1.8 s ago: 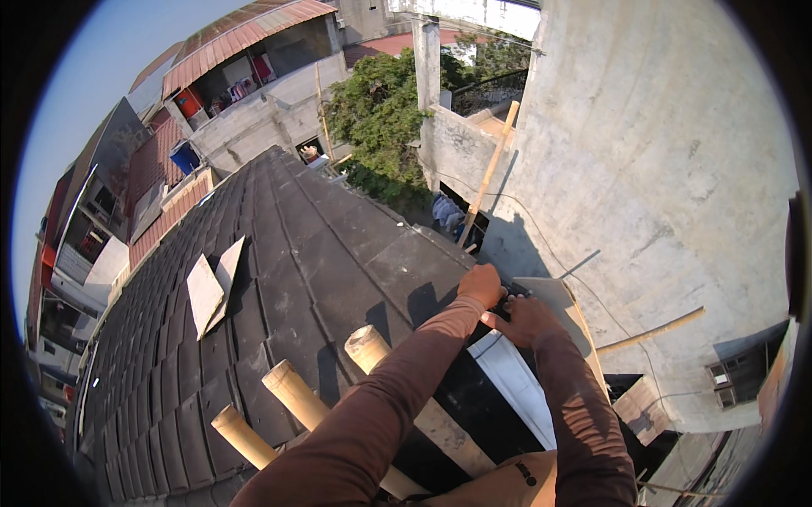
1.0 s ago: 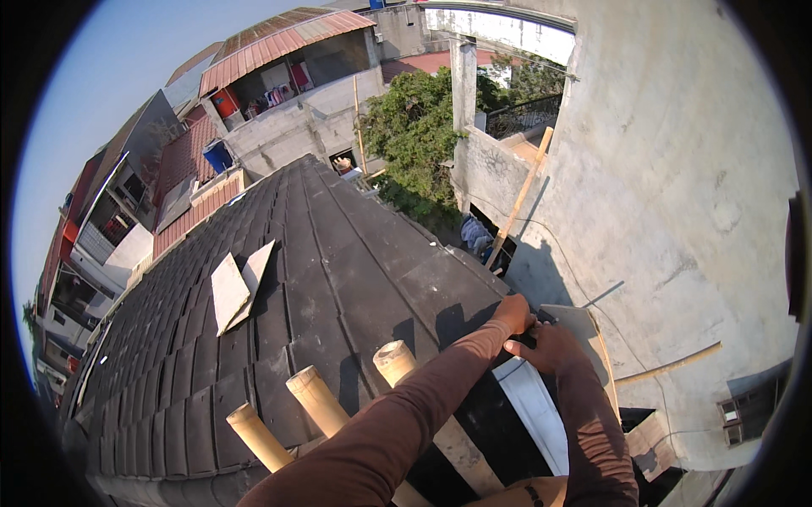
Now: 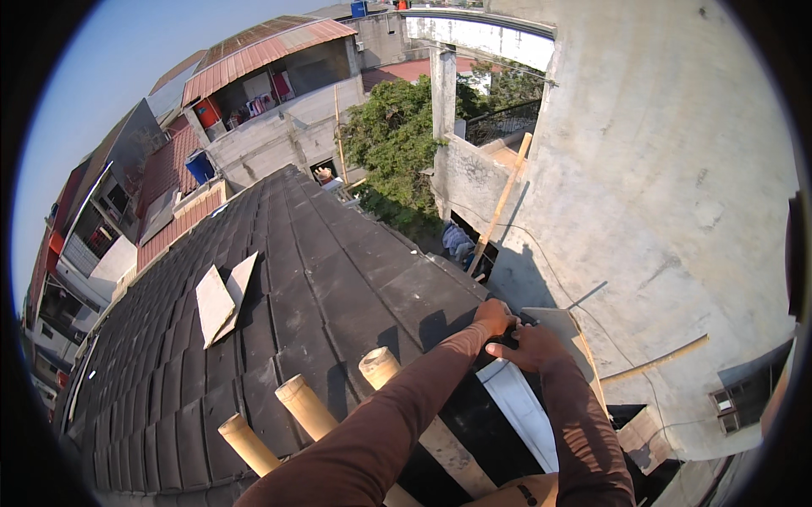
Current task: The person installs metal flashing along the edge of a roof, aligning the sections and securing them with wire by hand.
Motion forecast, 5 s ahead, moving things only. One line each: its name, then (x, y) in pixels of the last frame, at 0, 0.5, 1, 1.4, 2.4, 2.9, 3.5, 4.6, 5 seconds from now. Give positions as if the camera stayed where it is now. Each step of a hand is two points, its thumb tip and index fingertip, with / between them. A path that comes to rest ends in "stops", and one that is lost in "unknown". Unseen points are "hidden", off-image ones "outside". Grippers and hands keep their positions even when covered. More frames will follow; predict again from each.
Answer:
long silver metal flashing: (523, 411) (523, 411) (523, 411) (512, 402) (554, 459) (568, 478) (555, 458) (599, 485) (579, 470)
left hand: (517, 321)/(506, 320) (516, 321)/(504, 320) (514, 323)/(505, 321) (510, 320)/(502, 321) (497, 292)/(487, 298) (533, 302)/(522, 291) (544, 418)/(548, 405) (546, 405)/(546, 393) (550, 408)/(551, 395)
right hand: (487, 351)/(518, 340) (487, 353)/(518, 337) (486, 351)/(520, 331) (484, 352)/(509, 325) unknown

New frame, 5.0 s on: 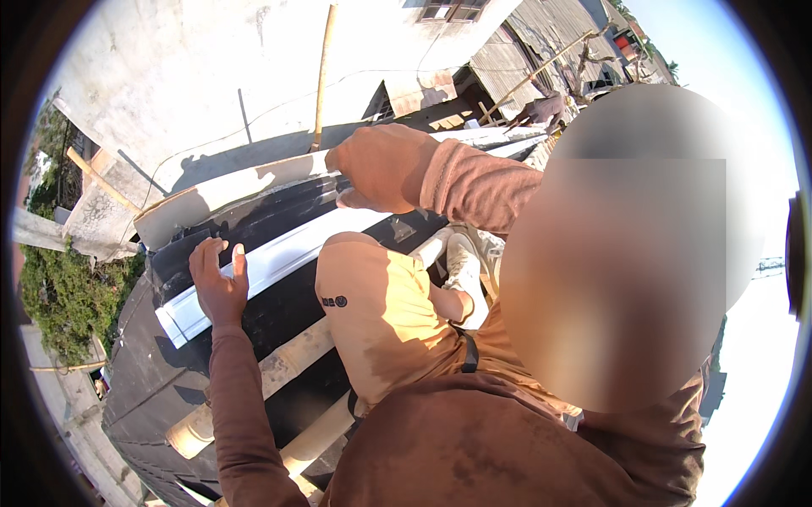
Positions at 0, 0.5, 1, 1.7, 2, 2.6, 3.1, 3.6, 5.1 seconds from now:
long silver metal flashing: (304, 242) (305, 244) (311, 240) (349, 233) (349, 230) (326, 230) (303, 239) (269, 266) (272, 275)
left hand: (241, 249)/(226, 246) (232, 251)/(219, 243) (335, 421)/(308, 421) (299, 419)/(276, 424) (307, 419)/(283, 420) (319, 408)/(295, 409) (324, 401)/(300, 403) (323, 399)/(299, 398) (353, 421)/(331, 411)
right hand: (349, 208)/(353, 181) (265, 284)/(245, 253) (263, 276)/(248, 262) (258, 304)/(246, 293) (270, 297)/(248, 274) (292, 293)/(267, 253) (294, 294)/(267, 247) (298, 283)/(270, 239) (305, 279)/(276, 247)

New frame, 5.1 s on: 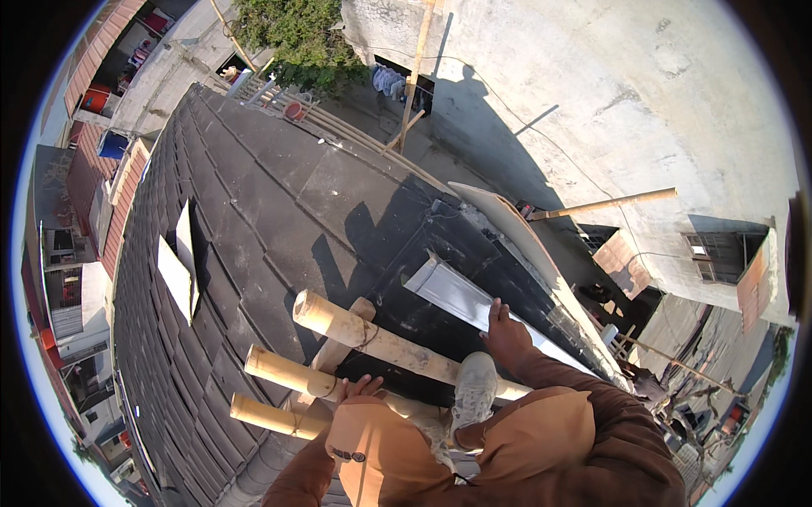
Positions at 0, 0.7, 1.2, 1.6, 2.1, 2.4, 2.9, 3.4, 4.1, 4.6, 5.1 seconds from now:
long silver metal flashing: (476, 308) (525, 335) (473, 306) (471, 295) (477, 306) (477, 311) (478, 315) (480, 314) (484, 312) (478, 311) (472, 304)
thin dark tie wire: hidden hidden (432, 225) (432, 225) (432, 225) (432, 225) (434, 210) (420, 212) (421, 207) (431, 242) (423, 274)
left hand: (381, 406)/(382, 388) (322, 374)/(323, 360) (307, 406)/(289, 389) (257, 399)/(227, 395) (245, 398)/(225, 392) (316, 314)/(301, 303) (426, 210)/(420, 222) (406, 198)/(408, 207) (408, 201)/(407, 214) (431, 209)/(415, 221) (432, 291)/(410, 286)

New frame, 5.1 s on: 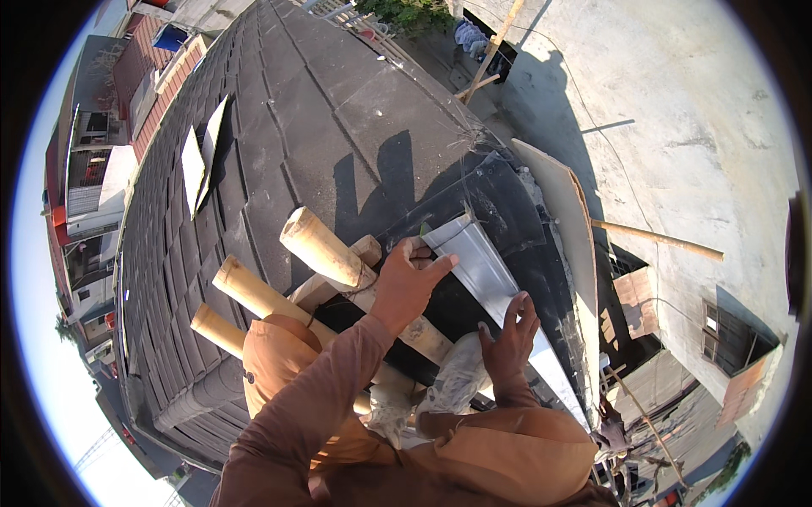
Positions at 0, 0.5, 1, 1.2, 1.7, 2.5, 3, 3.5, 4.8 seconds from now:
long silver metal flashing: (492, 285) (497, 282) (499, 280) (496, 282) (502, 297) (539, 342) (538, 340) (498, 297) (493, 289)
thin dark tie wire: (450, 232) (468, 235) (477, 249) (477, 246) (478, 246) (455, 226) (455, 226) (467, 235) (469, 243)
left hand: (455, 255)/(431, 241) (461, 236)/(440, 228) (476, 250)/(446, 236) (472, 252)/(442, 237) (463, 251)/(427, 227) (447, 234)/(404, 215) (444, 233)/(408, 217) (452, 245)/(418, 221) (461, 257)/(425, 219)
right hand: (483, 328)/(520, 293) (495, 333)/(527, 292) (499, 332)/(528, 291) (495, 330)/(526, 292) (491, 325)/(520, 296) (474, 315)/(513, 280) (474, 315)/(512, 280) (481, 320)/(518, 285) (496, 261)/(509, 239)

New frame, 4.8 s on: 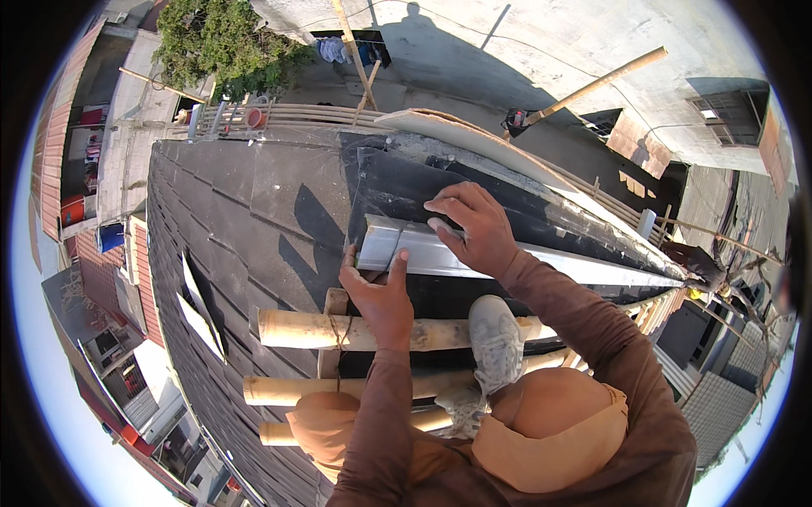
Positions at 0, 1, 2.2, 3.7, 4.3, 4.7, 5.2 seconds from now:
long silver metal flashing: (457, 256) (460, 262) (483, 256) (475, 258) (491, 260) stops
thin dark tie wire: (400, 237) (400, 240) (430, 204) (422, 192) (443, 169) (440, 173) (436, 196)
left hand: (405, 253)/(356, 245) (407, 252)/(361, 245) (403, 251)/(360, 247) (395, 252)/(352, 246) (425, 187)/(425, 176) (426, 190)/(429, 175) (449, 218)/(435, 200)
right hand: (434, 234)/(427, 208) (424, 223)/(425, 219) (479, 184)/(495, 174) (458, 182)/(456, 164) (457, 183)/(455, 162) (451, 182)/(449, 172) (442, 185)/(432, 177)

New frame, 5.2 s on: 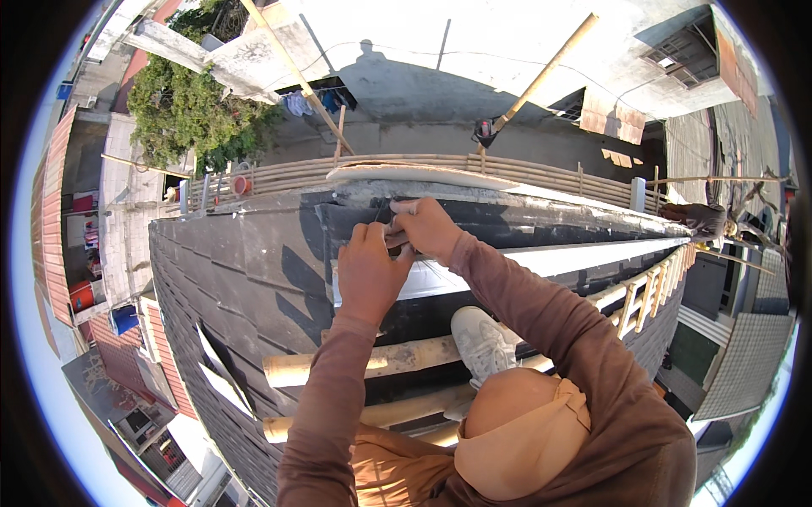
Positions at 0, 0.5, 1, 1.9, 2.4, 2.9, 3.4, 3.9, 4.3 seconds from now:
thin dark tie wire: (391, 231) (383, 224) (367, 248) (366, 207) (384, 198) (396, 197) (378, 195) (411, 184) (425, 200)
left hand: (404, 248)/(389, 235) (408, 231)/(382, 230) (346, 196)/(347, 207) (361, 217)/(353, 214) (386, 208)/(374, 204) (393, 204)/(383, 202) stops
right hand: (394, 219)/(387, 214) (393, 216)/(388, 227) (389, 211)/(386, 221) (375, 196)/(381, 189) (378, 194)/(384, 191) (402, 181)/(400, 178) (366, 179)/(351, 177) (425, 189)/(436, 180) (450, 216)/(457, 203)

